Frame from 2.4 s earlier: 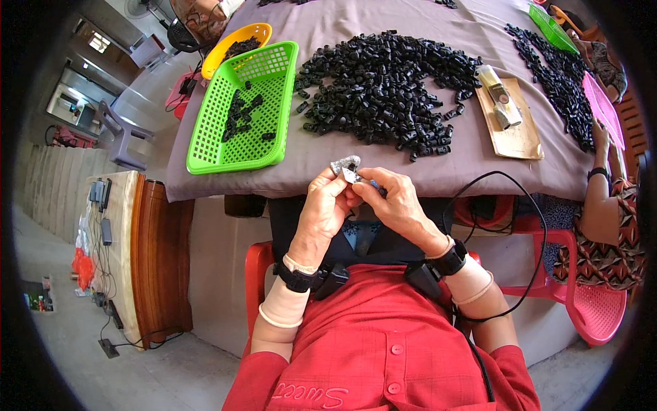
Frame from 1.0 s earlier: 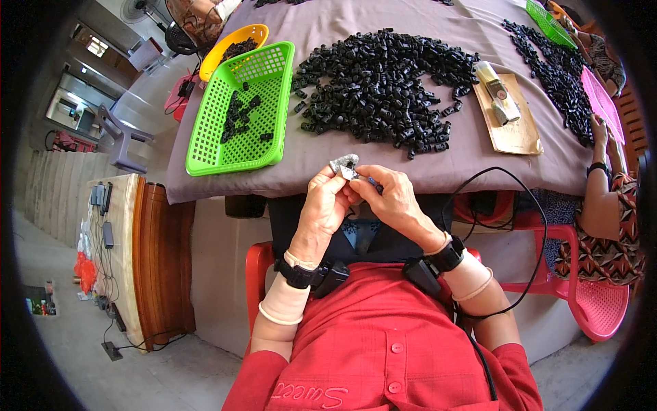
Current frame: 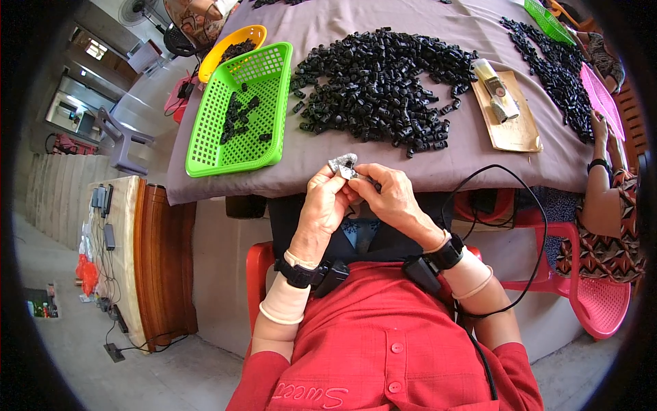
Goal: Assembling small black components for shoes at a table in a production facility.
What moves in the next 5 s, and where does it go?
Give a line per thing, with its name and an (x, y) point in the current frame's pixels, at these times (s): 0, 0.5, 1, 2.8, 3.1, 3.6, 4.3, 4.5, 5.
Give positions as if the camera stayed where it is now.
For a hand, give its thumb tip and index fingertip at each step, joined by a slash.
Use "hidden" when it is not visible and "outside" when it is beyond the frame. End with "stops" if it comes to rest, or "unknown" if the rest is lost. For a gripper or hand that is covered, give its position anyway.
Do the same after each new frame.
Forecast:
right hand: (355, 182)/(358, 173) (355, 181)/(358, 170) (357, 180)/(358, 169) (360, 175)/(361, 168) (363, 171)/(365, 164) (360, 180)/(363, 172) stops

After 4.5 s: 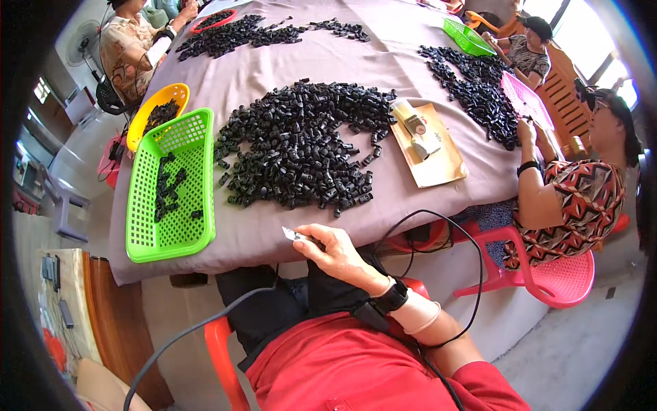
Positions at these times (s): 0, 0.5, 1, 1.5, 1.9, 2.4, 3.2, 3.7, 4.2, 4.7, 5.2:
small trimming knife: (300, 236) (299, 238) (300, 238) (326, 208) (354, 197) (332, 176) (340, 185) (329, 180) (324, 164) stops
left hand: (129, 345)/(136, 315) (172, 342)/(179, 318) (218, 317)/(219, 296) (269, 237)/(271, 231) (273, 174)/(272, 161) (292, 196)/(272, 176) (289, 206)/(274, 186) (285, 203)/(276, 184) (285, 192)/(275, 174) (271, 190)/(266, 173) (276, 156)/(277, 143)
right hand: (298, 244)/(296, 233) (298, 244)/(296, 233) (297, 245)/(297, 237) (325, 212)/(320, 209) (356, 195)/(344, 196) (333, 177)/(324, 179) (336, 188)/(332, 185) (327, 186)/(326, 178) (323, 171)/(326, 169) stops

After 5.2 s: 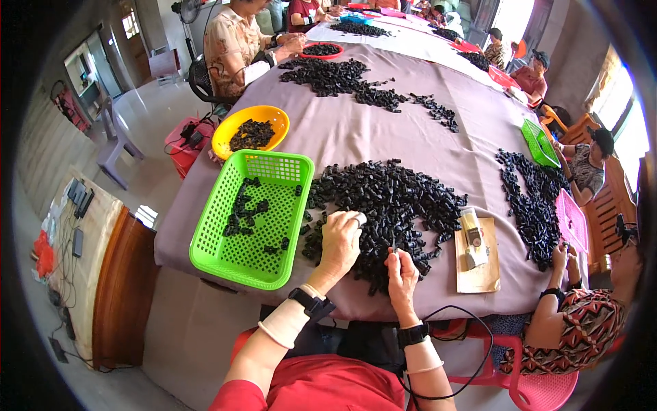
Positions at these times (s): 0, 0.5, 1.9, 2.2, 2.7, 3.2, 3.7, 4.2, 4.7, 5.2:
small trimming knife: (394, 249) (392, 253) (365, 272) (352, 282) (350, 285) stops
left hand: (357, 229)/(361, 219) (353, 233)/(355, 223) (344, 273)/(349, 263) (338, 269)/(345, 259) (339, 272)/(348, 261) stops
right hand: (391, 256)/(390, 255) (390, 259)/(392, 256) (367, 273)/(357, 268) (355, 289)/(353, 281) (350, 293)/(350, 282) (347, 291)/(349, 281) stops

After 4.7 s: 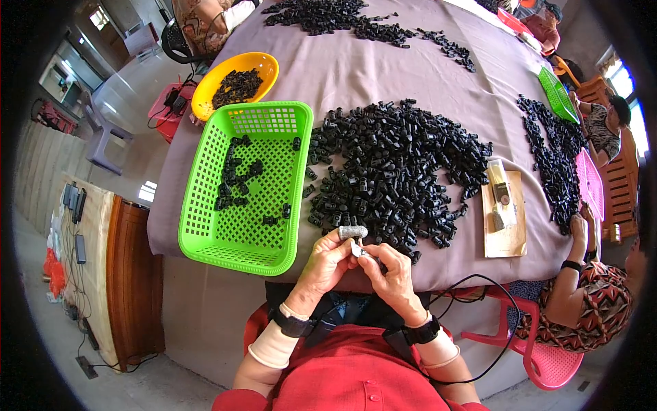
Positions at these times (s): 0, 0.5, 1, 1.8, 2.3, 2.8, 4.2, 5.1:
small trimming knife: (362, 252) (362, 251) (361, 250) (361, 250) (361, 252) hidden (376, 240) (379, 241)
left hand: (351, 239)/(360, 230) (352, 240)/(360, 230) (353, 239)/(361, 229) (353, 238)/(361, 229) (352, 239)/(361, 229) (352, 239)/(361, 229) (359, 241)/(366, 233) (251, 176)/(254, 153)

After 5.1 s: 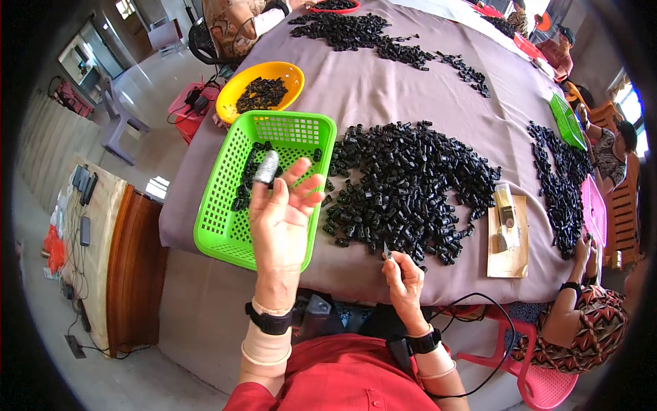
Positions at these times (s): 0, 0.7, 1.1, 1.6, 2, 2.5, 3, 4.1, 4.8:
small trimming knife: (387, 254) (386, 254) (385, 255) (384, 254) (385, 255) (382, 257) (382, 258) (382, 261) (374, 266)
small black plastic component: hidden hidden hidden (362, 241) (364, 242) (371, 256) (373, 259) (377, 255) (366, 253)
left hand: (276, 180)/(280, 159) (353, 232)/(350, 221) (348, 234)/(346, 220) (363, 247)/(360, 230) (363, 248)/(359, 231) (374, 262)/(371, 244) (373, 260)/(372, 256) (374, 256)/(376, 246) (361, 247)/(367, 242)
right hand: (386, 262)/(386, 260) (385, 263)/(386, 259) (384, 263)/(386, 258) (383, 263)/(386, 258) (383, 263)/(386, 258) (382, 266)/(383, 256) (382, 266)/(382, 258) (383, 268)/(383, 259) (374, 272)/(376, 259)

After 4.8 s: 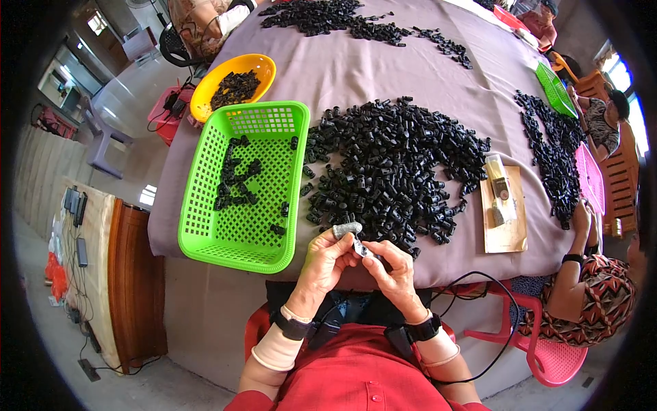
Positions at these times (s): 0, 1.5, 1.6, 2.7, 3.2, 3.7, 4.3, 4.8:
left hand: (349, 233)/(355, 227) (349, 235)/(358, 231) (349, 235)/(358, 231) (351, 237)/(358, 232) (350, 240)/(357, 233) (353, 238)/(360, 233) (264, 198)/(255, 184) (335, 232)/(324, 222)

